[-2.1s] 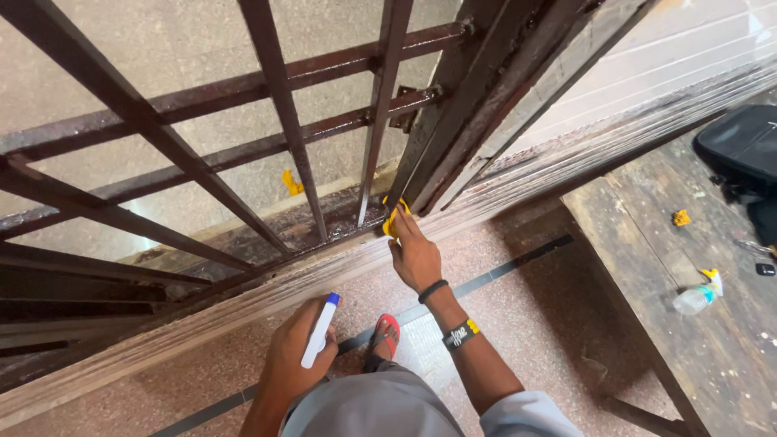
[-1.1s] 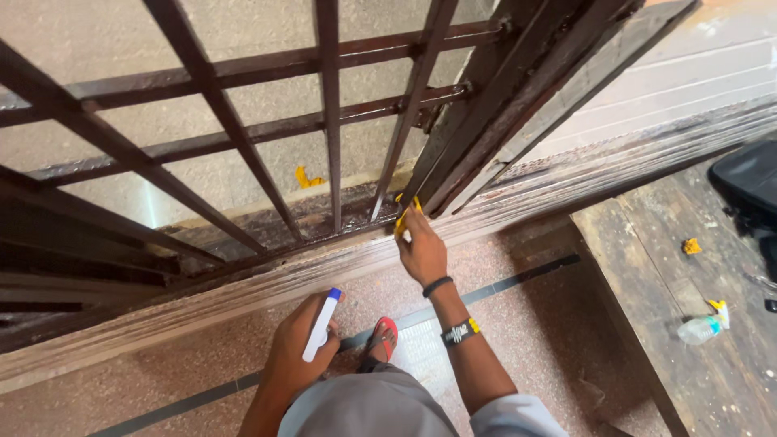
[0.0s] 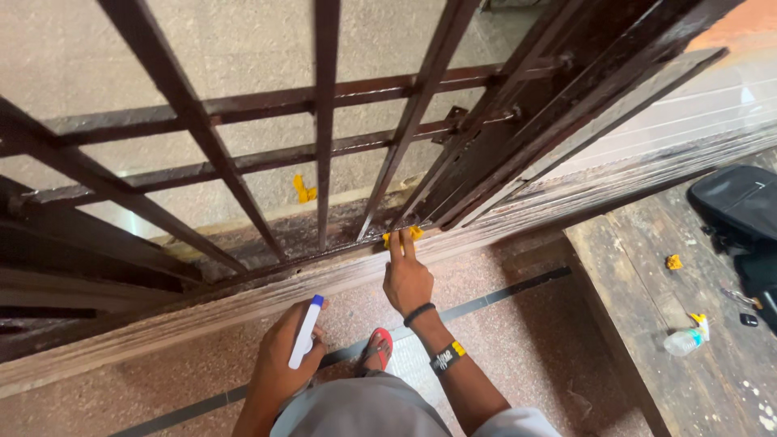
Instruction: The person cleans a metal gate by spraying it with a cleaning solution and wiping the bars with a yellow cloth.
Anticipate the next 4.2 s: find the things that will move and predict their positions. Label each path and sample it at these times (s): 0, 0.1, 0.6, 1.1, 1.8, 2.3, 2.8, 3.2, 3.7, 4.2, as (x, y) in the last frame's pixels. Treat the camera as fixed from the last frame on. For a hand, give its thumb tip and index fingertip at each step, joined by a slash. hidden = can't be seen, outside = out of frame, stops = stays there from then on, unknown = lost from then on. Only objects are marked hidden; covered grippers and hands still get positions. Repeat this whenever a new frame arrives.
yellow cloth: (402, 237) (400, 233) (400, 237) (388, 239) (333, 250) (346, 248) (331, 239) (343, 260) (370, 252) (343, 260)
white spray bottle with blue nozzle: (305, 334) (307, 330) (295, 331) (281, 336) (294, 339) (285, 341) (294, 336) (277, 352) (293, 347) (306, 343)
left hand: (318, 343)/(322, 300) (318, 340)/(323, 302) (308, 339)/(310, 300) (296, 345)/(295, 305) (306, 348)/(309, 311) (299, 350)/(300, 311) (310, 348)/(311, 313) (292, 360)/(289, 326) (305, 354)/(305, 321) (316, 352)/(314, 318)
right hand: (389, 265)/(395, 233) (382, 263)/(388, 233) (376, 265)/(392, 232) (371, 271)/(381, 234) (343, 280)/(341, 248) (350, 280)/(353, 241) (330, 292)/(335, 251) (341, 285)/(344, 260) (343, 276)/(368, 245) (329, 289)/(342, 254)

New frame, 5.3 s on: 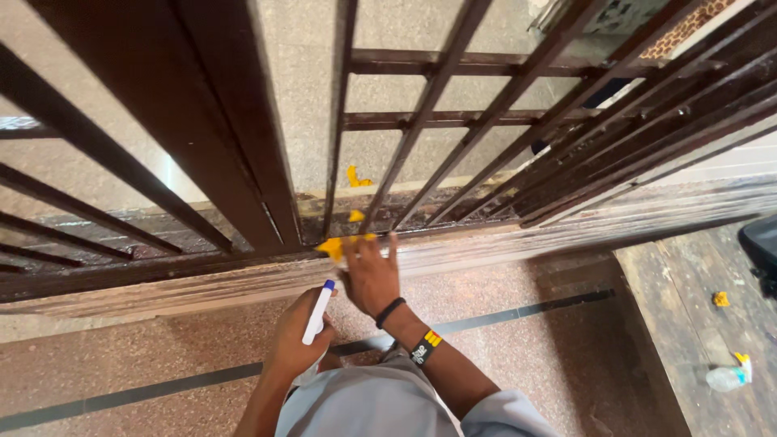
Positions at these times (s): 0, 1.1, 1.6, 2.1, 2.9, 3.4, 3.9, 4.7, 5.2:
yellow cloth: (341, 245) (330, 269) (335, 268) (326, 279) (333, 268) (321, 261) (323, 238) (324, 224) (330, 232)
white spray bottle with blue nozzle: (317, 316) (295, 327) (293, 333) (300, 336) (287, 328) stops
left hand: (329, 328)/(332, 292) (306, 340)/(306, 302) (306, 344)/(304, 307) (315, 343)/(305, 298) (301, 338)/(299, 299) (307, 341)/(302, 305) (302, 341)/(300, 302) (306, 341)/(302, 305) (312, 339)/(303, 303)
right hand: (333, 272)/(342, 236) (344, 281)/(332, 259) (340, 272)/(330, 269) (334, 285)/(324, 273) (340, 286)/(337, 274) (332, 274)/(332, 255) (308, 301)/(317, 252) (311, 285)/(319, 239) (320, 291)/(325, 241)

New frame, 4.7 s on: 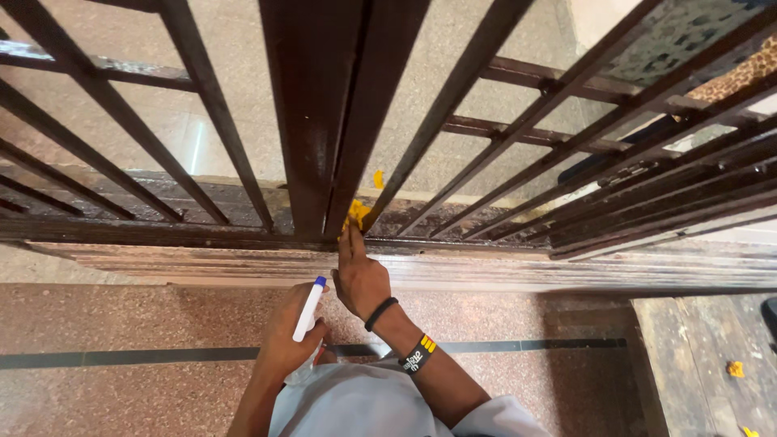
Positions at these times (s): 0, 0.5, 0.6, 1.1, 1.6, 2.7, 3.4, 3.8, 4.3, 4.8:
yellow cloth: (357, 215) (361, 223) (363, 217) (359, 214) (362, 217) (363, 216) (392, 222) (389, 226) (377, 229) (371, 225)
right hand: (334, 272)/(349, 228) (342, 278)/(356, 231) (351, 276)/(360, 228) (346, 274)/(353, 224) (344, 276)/(357, 224) (338, 276)/(354, 226) (373, 254)/(377, 221) (382, 253)/(374, 227) (378, 230)/(372, 216) (368, 240)/(385, 209)

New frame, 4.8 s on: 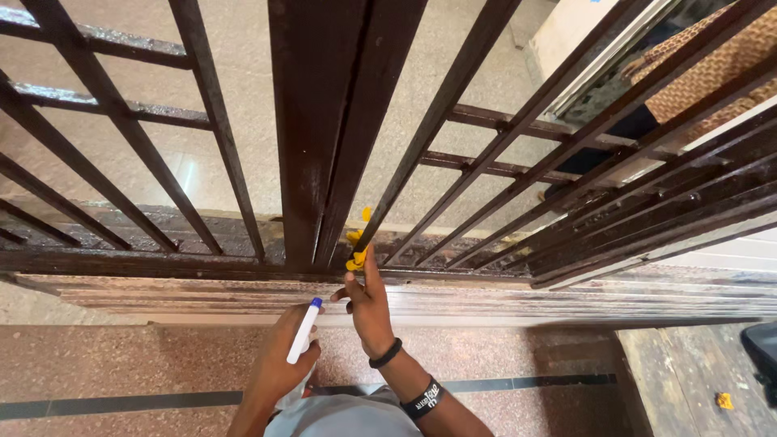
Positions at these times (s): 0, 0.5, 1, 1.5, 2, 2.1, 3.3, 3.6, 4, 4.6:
yellow cloth: (356, 252) (359, 241) (403, 183) (390, 185) (353, 206) (356, 188) (486, 195) (516, 172) (476, 217) (467, 232)
white spray bottle with blue nozzle: (302, 333) (304, 333) (295, 334) (290, 340) (290, 346) (289, 346) (387, 295) (391, 294) (403, 280) (411, 276)
left hand: (315, 346)/(318, 310) (316, 345)/(319, 309) (304, 346)/(309, 310) (301, 352)/(304, 315) (305, 356)/(307, 318) (306, 358)/(307, 319) (400, 303)/(405, 269) (402, 304)/(406, 274) (414, 289)/(419, 256) (423, 286)/(429, 254)
right hand: (353, 268)/(368, 236) (363, 246)/(372, 223) (387, 195)/(397, 186) (387, 202)/(366, 174) (361, 247)/(347, 225) (366, 237)/(349, 210) (498, 201)/(481, 189) (538, 182)/(512, 172) (493, 218)/(474, 207) (482, 233)/(462, 226)

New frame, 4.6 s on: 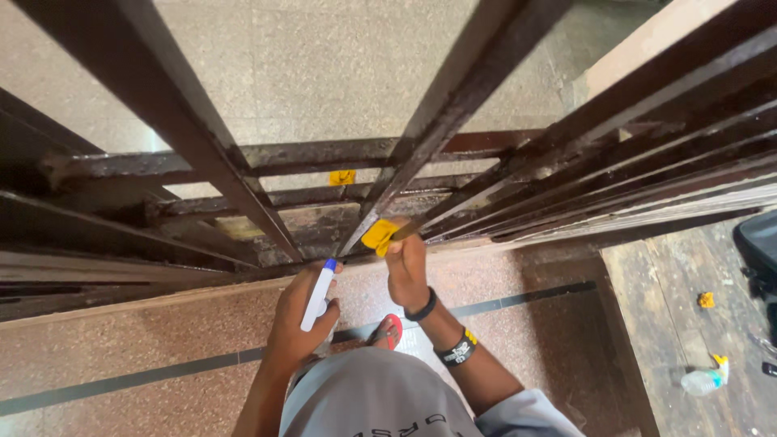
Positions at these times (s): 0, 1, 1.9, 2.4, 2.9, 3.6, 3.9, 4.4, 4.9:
yellow cloth: (380, 235) (399, 215) (481, 145) (451, 171) (459, 163) (522, 165) (496, 167) (478, 149) (503, 147)
right hand: (393, 240)/(379, 223) (395, 224)/(393, 226) (476, 166)/(489, 160) (453, 189)/(456, 163) (461, 188)/(461, 148) (524, 181)/(530, 160) (500, 188)/(514, 129) (487, 174)/(509, 106) (481, 179)/(507, 120)

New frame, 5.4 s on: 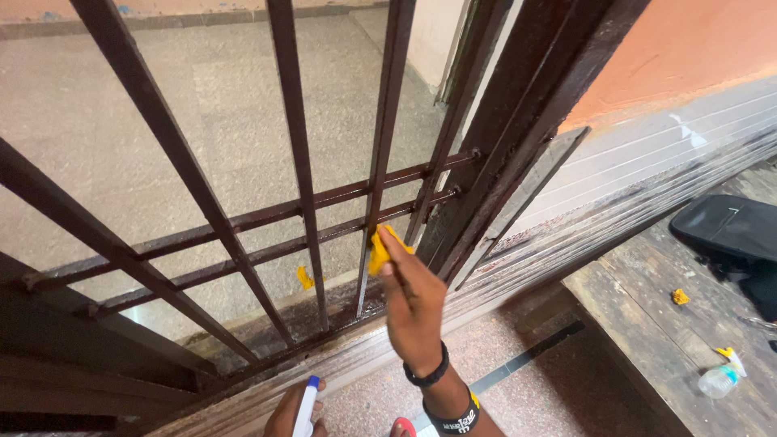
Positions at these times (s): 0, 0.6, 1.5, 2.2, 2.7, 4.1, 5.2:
yellow cloth: (385, 248) (428, 210) (430, 203) (402, 224) (380, 238) (336, 238) (346, 258)
white spray bottle with blue nozzle: (305, 412) (281, 400) (271, 309) (280, 303) (283, 305) (295, 305) (298, 304)
left hand: (316, 416)/(319, 385) (306, 393)/(304, 346) (290, 310)/(287, 263) (299, 309)/(296, 268) (299, 308)/(298, 268) (306, 311)/(305, 264) (309, 316)/(312, 271)
right hand: (383, 264)/(382, 231) (421, 222)/(424, 203) (427, 218)/(424, 204) (396, 238)/(402, 221) (373, 249)/(372, 234) (329, 254)/(325, 234) (334, 275)/(330, 254)

